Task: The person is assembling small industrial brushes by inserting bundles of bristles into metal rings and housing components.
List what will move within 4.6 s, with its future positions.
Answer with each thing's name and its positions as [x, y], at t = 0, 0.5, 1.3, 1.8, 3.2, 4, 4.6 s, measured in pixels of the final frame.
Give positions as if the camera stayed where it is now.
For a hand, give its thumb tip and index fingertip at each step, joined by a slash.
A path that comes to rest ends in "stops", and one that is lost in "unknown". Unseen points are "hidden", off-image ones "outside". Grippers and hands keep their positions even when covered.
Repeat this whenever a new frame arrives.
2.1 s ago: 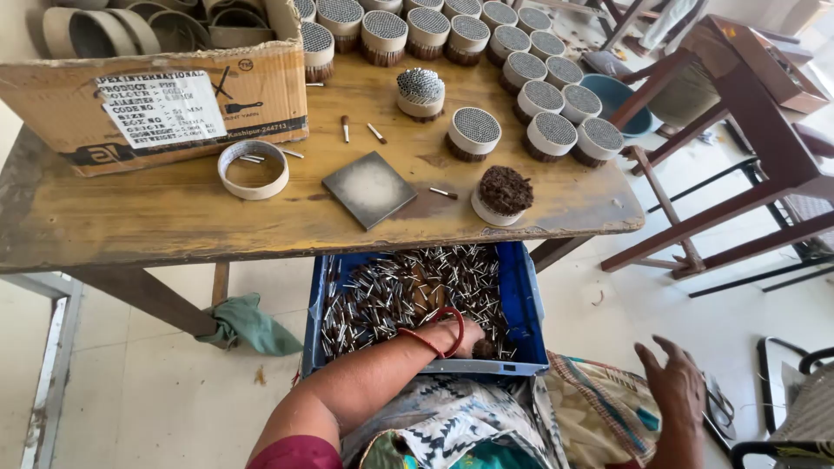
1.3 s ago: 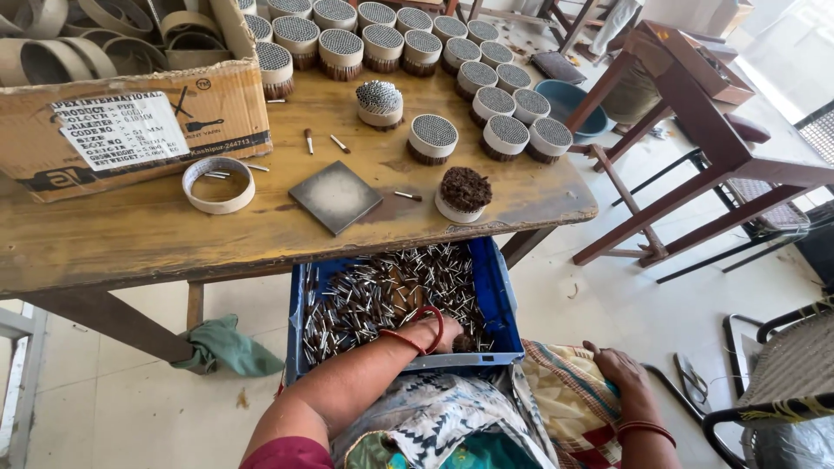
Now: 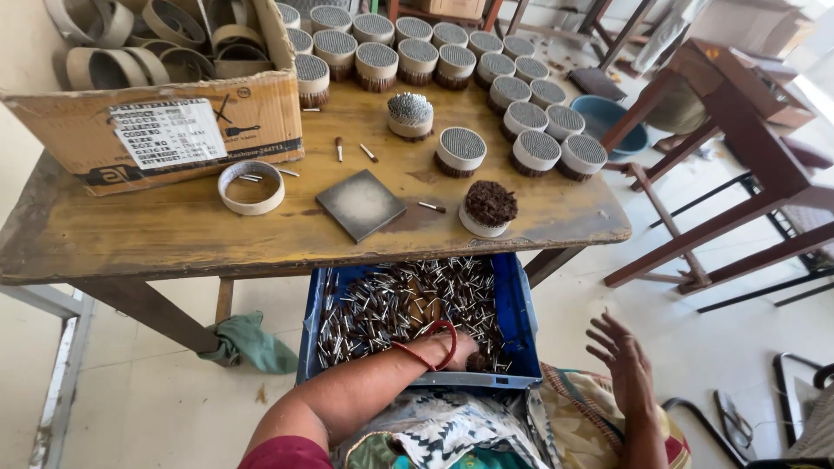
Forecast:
bunch of small brush heads: [476, 361] [449, 372] [445, 352] [439, 351] hidden [469, 298] [471, 300]
left hand: [462, 374]/[472, 358] [442, 384]/[449, 370] [448, 373]/[448, 359] [447, 372]/[443, 356] [485, 318]/[489, 300] [484, 316]/[482, 287] [486, 312]/[484, 265]
right hand: [630, 335]/[607, 316] [674, 428]/[632, 354] outside outside [477, 344]/[482, 265] [487, 311]/[493, 264] [492, 302]/[488, 283]

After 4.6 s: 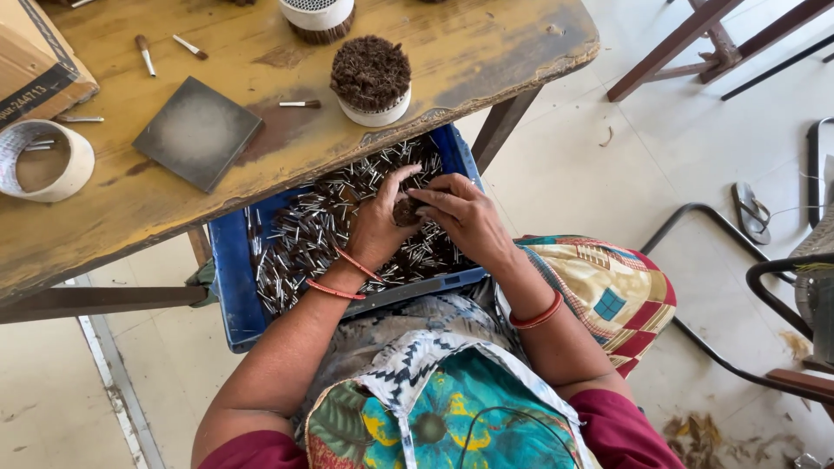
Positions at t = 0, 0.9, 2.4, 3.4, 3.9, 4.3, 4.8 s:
bunch of small brush heads: [407, 211] [391, 194] [446, 212] [454, 212] [449, 208] [454, 209] [440, 240]
left hand: [427, 221]/[415, 166] [414, 196]/[411, 190] [464, 217]/[467, 211] [470, 218]/[475, 212] [470, 215]/[475, 210] [473, 218]/[479, 212] [441, 243]/[452, 232]
right hand: [421, 216]/[411, 195] [422, 206]/[428, 196] unknown

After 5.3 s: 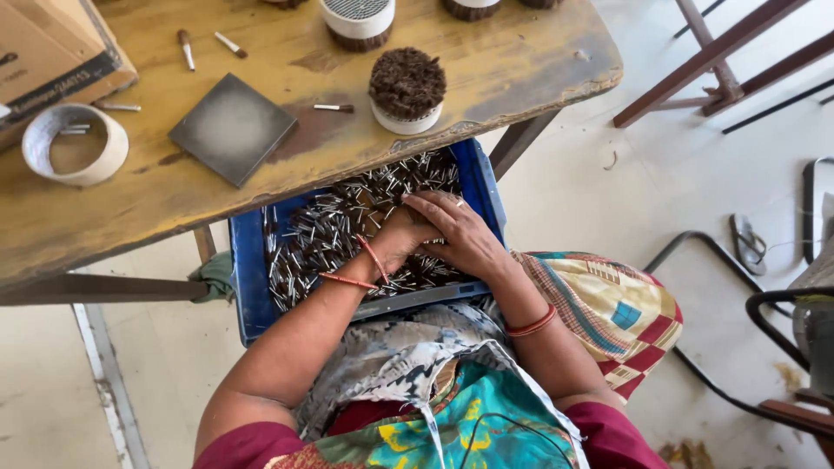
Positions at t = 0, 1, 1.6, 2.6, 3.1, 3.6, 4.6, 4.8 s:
bunch of small brush heads: [448, 222] [431, 209] [428, 206] [430, 215] [426, 214] [422, 213] [442, 265] [435, 263]
left hand: [445, 229]/[449, 209] [439, 217]/[439, 193] [431, 218]/[432, 197] [451, 223]/[455, 208] [445, 231]/[450, 203] [447, 227]/[448, 206] [440, 286]/[445, 270] [436, 282]/[442, 268]
right hand: [417, 251]/[409, 193] [429, 227]/[429, 208] [429, 227]/[429, 208] [459, 200]/[455, 197] [419, 250]/[417, 188] [426, 251]/[423, 188] [476, 233]/[492, 215] [476, 231]/[494, 206]

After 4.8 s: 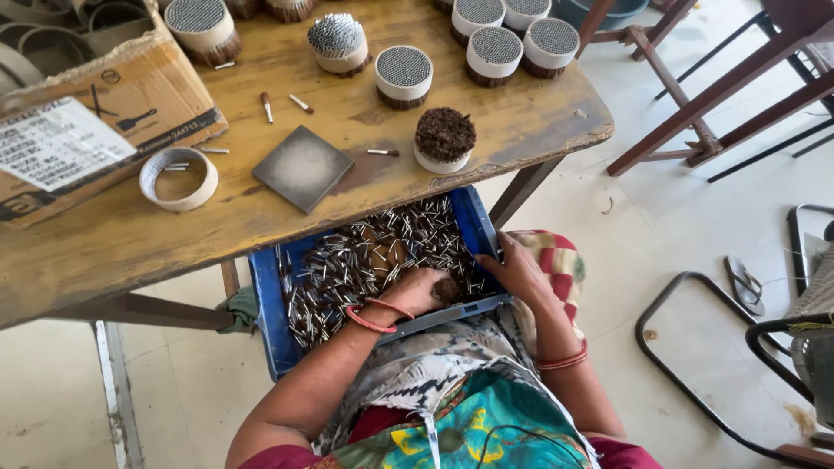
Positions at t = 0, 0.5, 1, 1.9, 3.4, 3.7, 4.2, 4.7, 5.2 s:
bunch of small brush heads: [444, 290] [443, 284] [436, 279] [448, 200] [478, 114] stops
ring packed with brown bristle heads: [444, 141] [444, 141] [444, 141] [444, 141] [421, 125] [425, 130] [427, 129] [428, 131] [421, 122]
ring packed with silver ferrules: [404, 76] [386, 74] [419, 11] stops
left hand: [446, 308]/[451, 295] [444, 303]/[445, 292] [441, 294]/[439, 283] [459, 232]/[446, 178] [435, 170]/[395, 70] [434, 167]/[416, 76] [434, 170]/[425, 88] [438, 175]/[433, 91] [441, 159]/[399, 63]
right hand: [482, 260]/[497, 238] [407, 118]/[384, 91] [427, 46]/[404, 17] [452, 235]/[437, 195] [521, 129]/[520, 123] [436, 152]/[433, 142] [437, 152]/[427, 140] [438, 154]/[429, 144] [409, 170]/[416, 88]

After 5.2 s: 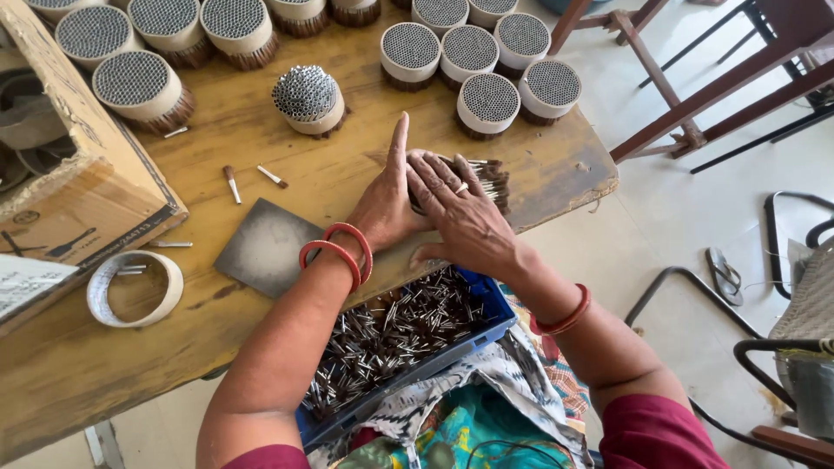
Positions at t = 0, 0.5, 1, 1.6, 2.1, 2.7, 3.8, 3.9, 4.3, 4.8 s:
ring packed with brown bristle heads: [425, 189] [425, 185] [420, 183] [428, 188] [427, 197] [386, 178] [400, 187] [398, 186] [345, 168] [427, 203]
left hand: [447, 222]/[394, 117] [443, 224]/[386, 122] [441, 222]/[398, 124] [428, 220]/[410, 157] [444, 218]/[430, 147] [353, 132]/[384, 136] [369, 141]/[404, 146] [360, 138]/[395, 140] [295, 137]/[325, 124] [447, 228]/[439, 162]
right hand: [415, 248]/[418, 155] [485, 176]/[479, 113] [409, 224]/[415, 134] [441, 228]/[429, 153] [448, 209]/[452, 143] [504, 210]/[506, 181] [405, 283]/[410, 211] [411, 263]/[432, 182] [352, 331]/[342, 273] [470, 238]/[464, 212]

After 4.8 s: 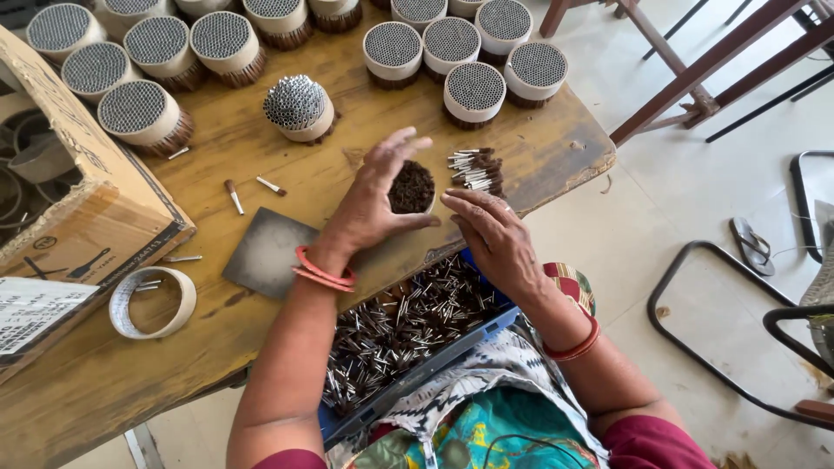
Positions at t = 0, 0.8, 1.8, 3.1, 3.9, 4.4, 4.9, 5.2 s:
left hand: [432, 215]/[418, 149] [425, 225]/[413, 152] [435, 216]/[369, 119] [442, 211]/[362, 121] [439, 198]/[365, 118] [434, 187]/[394, 129] [432, 193]/[429, 179] [422, 191]/[425, 184]
right hand: [454, 223]/[445, 197] [445, 220]/[403, 189] [418, 203]/[428, 103] [419, 196]/[432, 95] [505, 216]/[493, 180] [506, 190]/[504, 179] [449, 189]/[445, 172] [440, 192]/[438, 174]

